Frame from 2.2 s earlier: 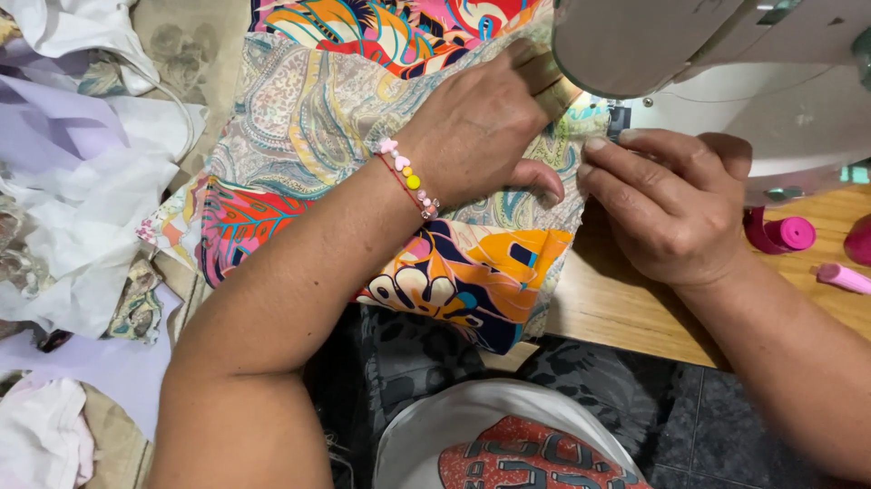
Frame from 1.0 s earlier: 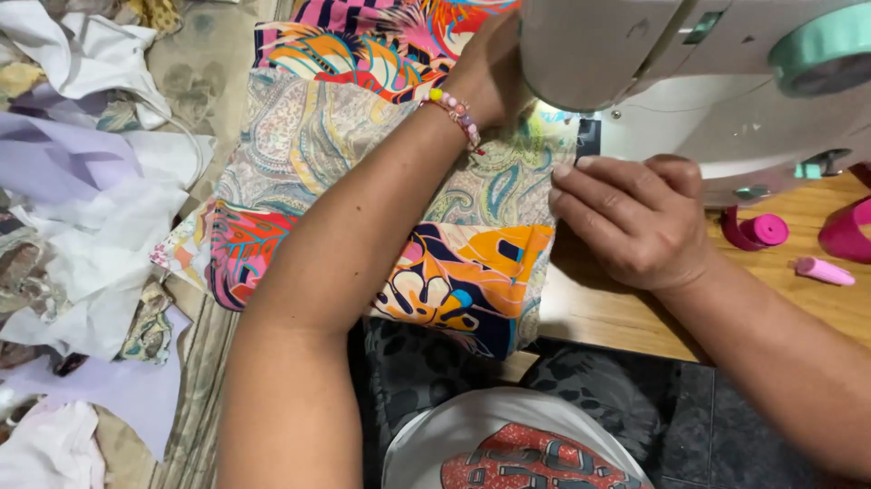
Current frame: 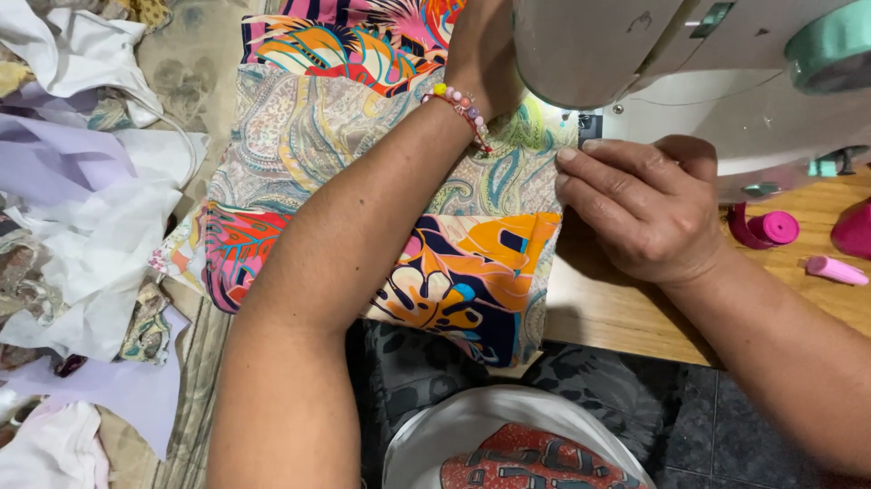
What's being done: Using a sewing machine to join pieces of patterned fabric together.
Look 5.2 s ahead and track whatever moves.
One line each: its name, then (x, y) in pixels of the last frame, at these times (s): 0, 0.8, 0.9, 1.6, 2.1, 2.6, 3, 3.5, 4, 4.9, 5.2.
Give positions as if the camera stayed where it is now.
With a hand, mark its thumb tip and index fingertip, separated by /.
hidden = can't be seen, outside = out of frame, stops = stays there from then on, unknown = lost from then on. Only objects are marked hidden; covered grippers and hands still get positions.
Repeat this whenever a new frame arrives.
colorful tropical and paisley fabric: (377, 174) (378, 170) (378, 170) (388, 195) (384, 249) (374, 274) (387, 254) (385, 254) (384, 266) (386, 273) (384, 298)
left hand: (509, 46)/(516, 62) (504, 30)/(510, 37) (503, 29)/(509, 34) (475, 106)/(481, 93) (232, 243)/(216, 214) (353, 334)/(342, 327) (467, 375)/(480, 377) (463, 399)/(475, 403) (454, 410)/(456, 400) (497, 396)/(514, 388) (523, 459)/(540, 435)
right hand: (577, 187)/(560, 178) (579, 168)/(565, 160) (576, 166)/(565, 158) (647, 215)/(632, 193) (535, 391)/(531, 355) (591, 370)/(583, 358) (532, 362)/(543, 348) (537, 358)/(544, 349) (535, 366)/(542, 359) (527, 375)/(533, 363) (527, 386)/(537, 378)

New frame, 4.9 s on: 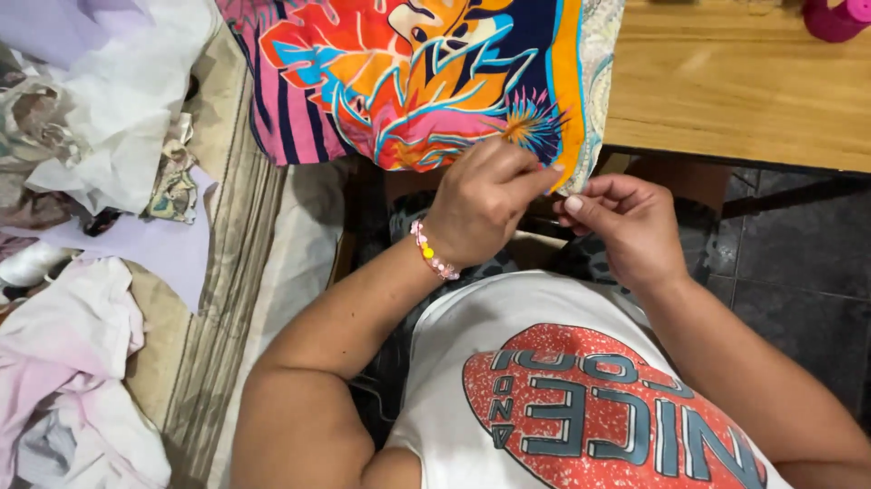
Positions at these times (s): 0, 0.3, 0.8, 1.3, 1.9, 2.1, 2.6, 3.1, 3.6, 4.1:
colorful tropical and paisley fabric: (429, 54) (431, 55) (430, 60) (428, 61) (431, 59) (431, 58) (431, 57) (428, 55) (430, 14) outside
left hand: (543, 178)/(561, 172) (581, 191)/(599, 173) (570, 200)/(581, 184) (562, 199)/(578, 184) (579, 196)/(573, 184) (579, 206)/(574, 191) (577, 197)/(579, 184) (573, 197)/(577, 186) (569, 208)/(579, 193) (592, 28)/outside
right hand: (565, 201)/(571, 192) (566, 205)/(576, 199) (580, 205)/(581, 200) (576, 204)/(579, 197) (576, 205)/(580, 198) (576, 204)/(580, 197) (575, 203)/(578, 196) (595, 209)/(585, 196) (591, 198)/(575, 175) (580, 190)/(569, 179)

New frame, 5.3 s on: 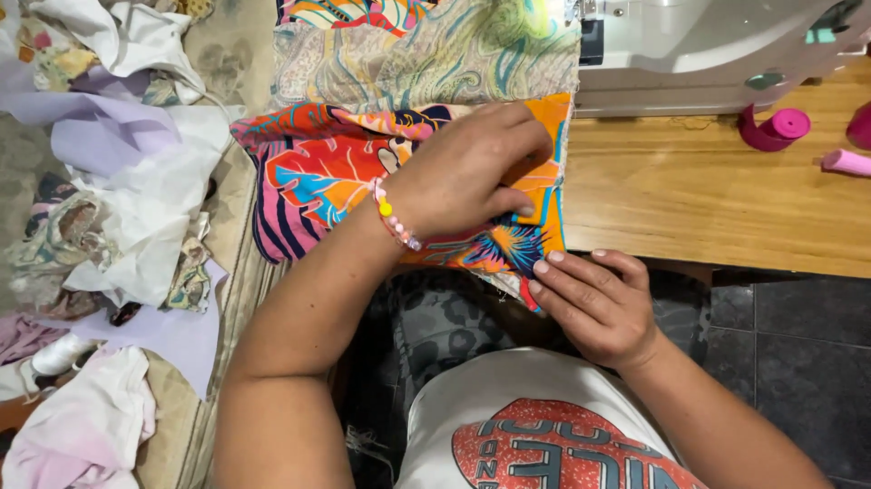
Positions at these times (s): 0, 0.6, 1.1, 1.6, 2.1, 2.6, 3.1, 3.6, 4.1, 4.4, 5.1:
left hand: (533, 206)/(536, 157) (532, 88)/(535, 86) (545, 86)/(545, 87) (554, 163)/(536, 103) (549, 173)/(541, 134) (554, 131)/(554, 123) (562, 84)/(553, 87) (562, 78)/(553, 74) (567, 78)/(571, 50) (559, 82)/(565, 52) (560, 74)/(561, 49)

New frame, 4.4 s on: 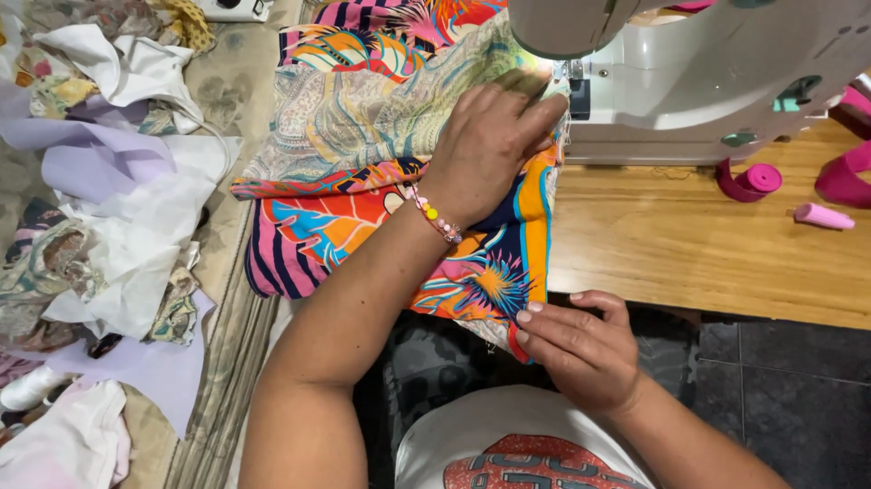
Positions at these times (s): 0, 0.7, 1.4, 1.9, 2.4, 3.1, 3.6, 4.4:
colorful tropical and paisley fabric: (406, 167) (407, 161) (405, 158) (407, 155) stops
left hand: (551, 135)/(557, 109) (553, 128)/(553, 106) (553, 128)/(542, 108) (549, 131)/(537, 110) (549, 129)/(560, 97) (550, 109)/(544, 115) (541, 145)/(558, 114) (533, 150)/(558, 111)
right hand: (525, 334)/(518, 344) (525, 327)/(521, 337) (525, 322)/(520, 333) (527, 317)/(521, 325) (531, 310)/(523, 319) (536, 310)/(526, 317) (531, 319)/(528, 322) (532, 316)/(526, 325)

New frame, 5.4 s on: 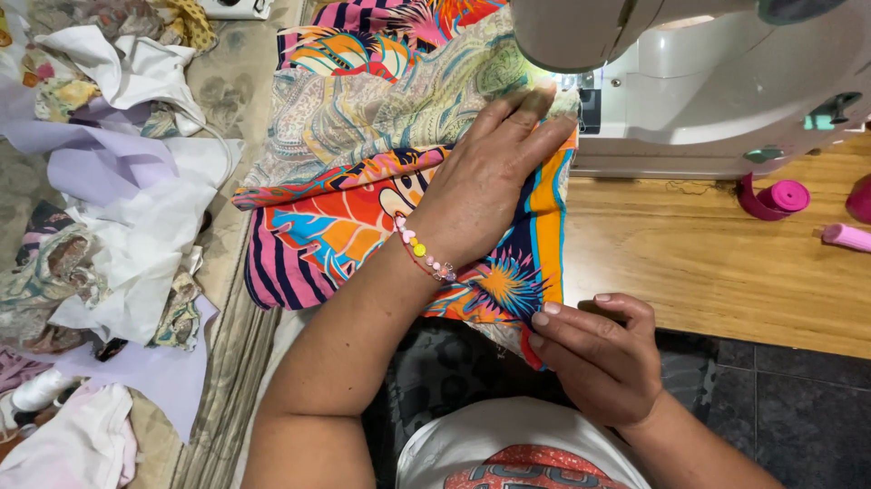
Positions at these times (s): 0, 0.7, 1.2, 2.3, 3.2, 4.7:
colorful tropical and paisley fabric: (408, 163) (408, 160) (409, 158) (411, 154) (412, 148) (413, 145)
left hand: (535, 161)/(571, 121) (540, 155)/(574, 119) (548, 151)/(573, 120) (543, 143)/(575, 105) (529, 134)/(578, 98) (546, 153)/(580, 103)
right hand: (540, 340)/(530, 346) (538, 329)/(534, 331) (540, 326)/(531, 332) (548, 320)/(533, 322) (547, 308)/(536, 314) (544, 308)/(533, 312)

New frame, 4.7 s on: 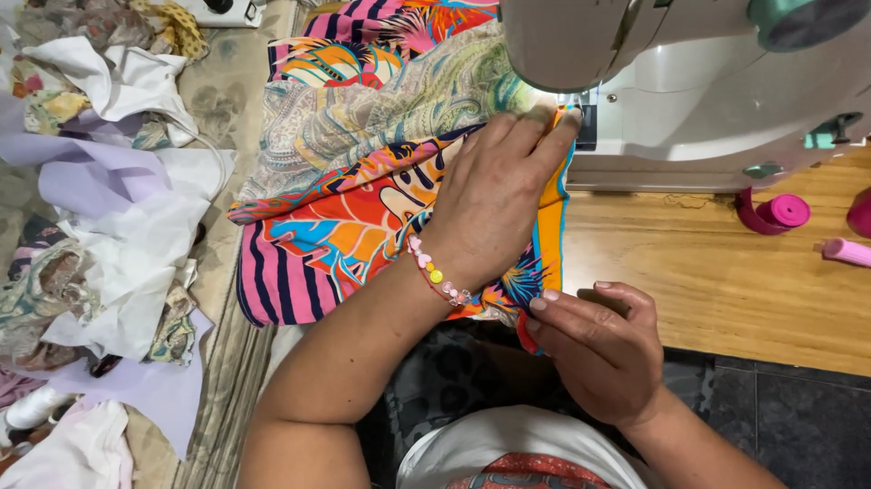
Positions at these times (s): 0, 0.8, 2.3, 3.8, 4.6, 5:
colorful tropical and paisley fabric: (406, 163) (407, 163) (416, 191) (404, 165) (403, 156) (404, 155)
left hand: (541, 170)/(574, 120) (537, 166)/(581, 115) (547, 172)/(570, 128) (587, 206)/(572, 117) (583, 213)/(568, 113) (578, 207)/(572, 114)
right hand: (541, 327)/(530, 331) (549, 325)/(532, 325) (551, 317)/(535, 317) (550, 322)/(526, 312) (657, 78)/(668, 81) (603, 105)/(632, 93)

